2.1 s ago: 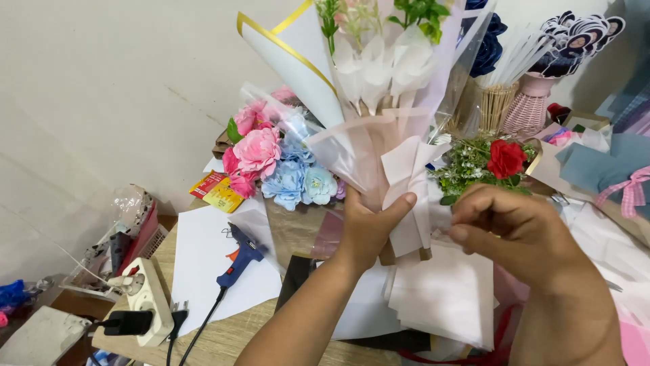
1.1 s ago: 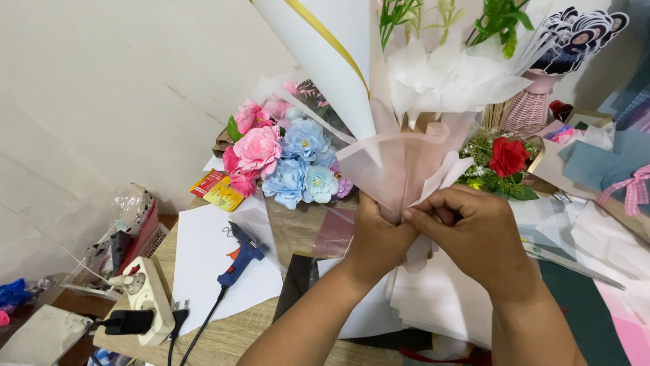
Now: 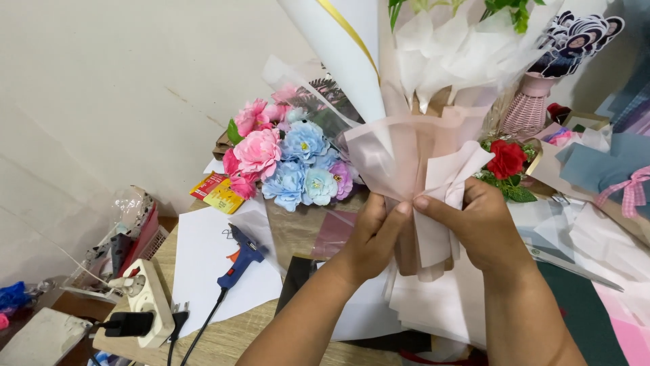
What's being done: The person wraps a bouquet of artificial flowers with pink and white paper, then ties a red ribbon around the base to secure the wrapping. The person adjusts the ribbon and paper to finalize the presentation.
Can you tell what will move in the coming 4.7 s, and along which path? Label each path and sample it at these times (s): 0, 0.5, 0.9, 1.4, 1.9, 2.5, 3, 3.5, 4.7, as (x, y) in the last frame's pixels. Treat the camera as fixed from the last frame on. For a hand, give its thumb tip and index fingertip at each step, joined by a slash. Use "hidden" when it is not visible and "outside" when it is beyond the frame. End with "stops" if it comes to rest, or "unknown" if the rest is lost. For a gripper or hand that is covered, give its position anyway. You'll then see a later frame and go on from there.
wrapped artificial flower bouquet: (421, 117) (409, 110) (389, 100) (397, 102) (416, 102) (451, 126) (562, 102) (562, 149) (564, 150)
red ribbon: (462, 361) (462, 361) (462, 361) (462, 361) (462, 361) (462, 361) (462, 361) (513, 330) (500, 307)
left hand: (407, 208)/(413, 175) (389, 193)/(395, 161) (378, 186)/(387, 167) (383, 194)/(388, 160) (406, 197)/(395, 156) (398, 196)/(415, 180) (447, 235)/(433, 176) (496, 362)/(495, 353) (418, 224)/(422, 223)
right hand: (410, 200)/(426, 192) (419, 202)/(428, 174) (441, 197)/(436, 177) (424, 212)/(419, 185) (429, 202)/(426, 184) (435, 193)/(431, 192) (534, 169)/(542, 183) (543, 207)/(597, 250) (548, 212)/(553, 233)

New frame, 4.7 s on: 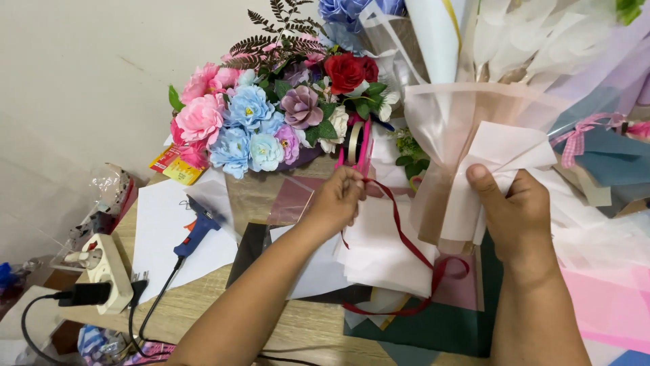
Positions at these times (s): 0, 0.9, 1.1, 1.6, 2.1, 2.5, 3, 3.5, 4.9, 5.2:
wrapped artificial flower bouquet: (493, 102) (467, 111) (410, 134) (382, 137) (379, 142) (345, 126) (338, 125) (346, 132) (352, 133) (361, 141)
red ribbon: (425, 259) (408, 219) (377, 306) (410, 263) (418, 283) (406, 214) (433, 209) (417, 199) (399, 260) (392, 265)
left hand: (361, 185)/(365, 184) (396, 220)/(401, 222) (380, 205)/(382, 211) (348, 183)/(357, 194) (368, 208)/(372, 194) (334, 188)/(343, 189) (320, 187)/(335, 186) (325, 190)/(337, 180) (331, 191)/(341, 191) (339, 200)/(352, 190)
right hand: (476, 166)/(482, 186) (476, 181)/(459, 177) (430, 203)/(425, 217) (384, 192)/(392, 204) (379, 199)/(383, 203) (400, 226)/(395, 202) (421, 213)/(420, 196) (440, 199)/(436, 192) (423, 211)/(414, 198) (376, 213)/(372, 216)

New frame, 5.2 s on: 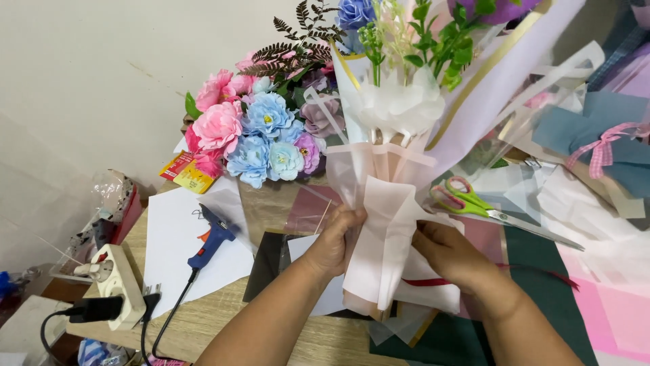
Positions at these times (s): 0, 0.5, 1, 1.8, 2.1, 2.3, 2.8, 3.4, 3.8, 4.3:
wrapped artificial flower bouquet: (391, 150) (393, 149) (434, 174) (434, 223) (441, 223) stops
red ribbon: (432, 282) (448, 248) (454, 230) (466, 228) (482, 235) (482, 228) (465, 234) (475, 231) (465, 234) (472, 230)
left hand: (368, 211)/(381, 201) (367, 208)/(380, 195) (398, 222)/(399, 224) (424, 273)/(375, 283) (395, 235)/(400, 225) (374, 230)/(388, 202) (377, 224)/(381, 208) (432, 193)/(438, 203) (457, 215)/(464, 218) (460, 226)/(472, 223)
right hand: (406, 225)/(399, 228) (428, 231)/(427, 223) (469, 227)/(474, 220) (474, 200)/(486, 189) (529, 186)/(529, 184) (553, 203)/(552, 170) (489, 219)/(496, 197) (485, 211)/(484, 204) (463, 226)/(460, 212) (476, 209)/(473, 204)

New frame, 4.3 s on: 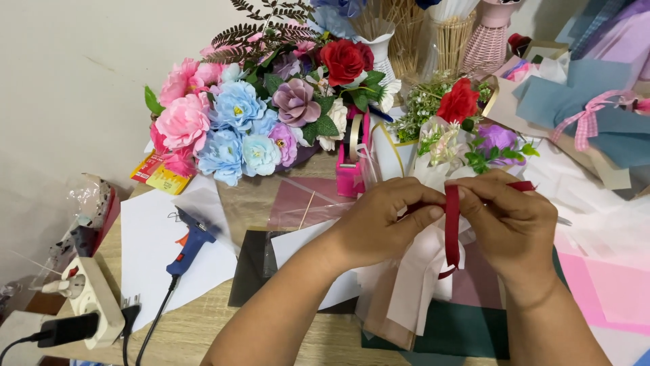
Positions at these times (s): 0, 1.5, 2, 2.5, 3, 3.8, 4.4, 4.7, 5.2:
wrapped artificial flower bouquet: (432, 208) (432, 208) (432, 208) (432, 208) (432, 208) (428, 203) (433, 206) (447, 210) (410, 172)
red ribbon: (452, 213) (424, 210) (433, 213) (439, 210) (421, 218) (415, 250) (445, 259) (464, 276) (423, 221)
left hand: (439, 211)/(452, 206) (424, 186)/(428, 168) (409, 191)/(415, 153) (443, 223)/(428, 208) (337, 208)/(360, 214) (361, 232)/(365, 242) (412, 260)/(387, 258) (424, 273)/(421, 276) (400, 224)/(363, 231)
right hand: (456, 191)/(453, 186) (435, 204)/(432, 190) (446, 207)/(436, 215) (453, 205)/(441, 212) (488, 201)/(480, 194) (479, 236)/(471, 243) (467, 214)/(483, 225) (494, 213)/(502, 227) (446, 172)/(445, 175)

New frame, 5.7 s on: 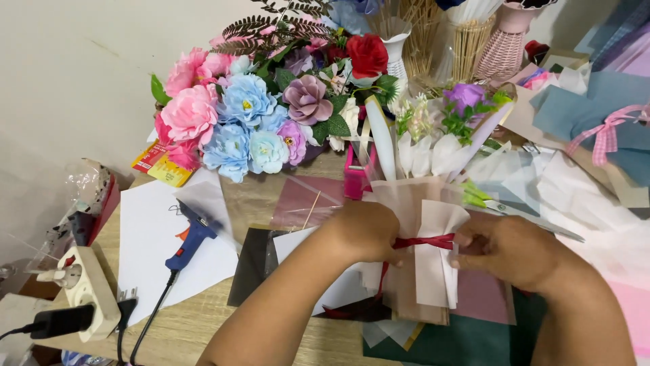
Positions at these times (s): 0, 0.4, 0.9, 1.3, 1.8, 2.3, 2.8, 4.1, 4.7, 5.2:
red ribbon: (429, 241) (431, 240) (434, 231) (427, 236) (429, 238) (430, 242) (431, 244) (431, 237) (426, 234) (411, 231)
left hand: (402, 266)/(372, 257) (398, 263)/(373, 253) (399, 229)/(398, 228) (397, 230)/(398, 228) (403, 235)/(402, 235) (400, 238)/(392, 242) (394, 239)/(385, 242) (387, 234)/(379, 236) (387, 231)/(379, 235) (372, 221)/(367, 224)
right hand: (452, 262)/(464, 254) (460, 246)/(465, 245) (474, 232)/(493, 238) (486, 229)/(479, 239) (449, 235)/(467, 247) (469, 241)/(486, 251) (471, 243)/(497, 256) (480, 237)/(509, 249) (482, 237)/(493, 246) (450, 245)/(477, 250)

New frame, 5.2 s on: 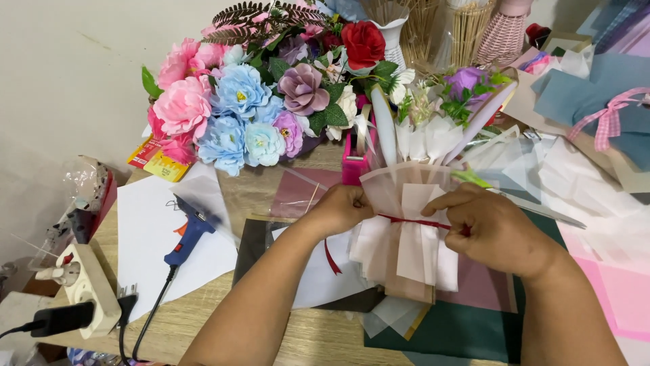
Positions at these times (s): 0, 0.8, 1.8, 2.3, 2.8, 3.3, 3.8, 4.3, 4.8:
wrapped artificial flower bouquet: (418, 175) (423, 182) (431, 185) (421, 184) stops
left hand: (372, 211)/(367, 215) (374, 212)/(361, 216) (401, 211)/(408, 215) (395, 213)/(411, 219) (403, 220)/(413, 227) (406, 219)/(408, 226) (402, 217)/(404, 227) (402, 216)/(405, 219) (402, 219)/(407, 212)
right hand: (452, 234)/(479, 237) (444, 240)/(417, 231) (436, 247)/(445, 254) (429, 207)/(447, 232) (420, 195)/(406, 199) (429, 216)/(421, 199) (422, 227)/(414, 215) (425, 230)/(419, 220) (418, 228)/(412, 217)

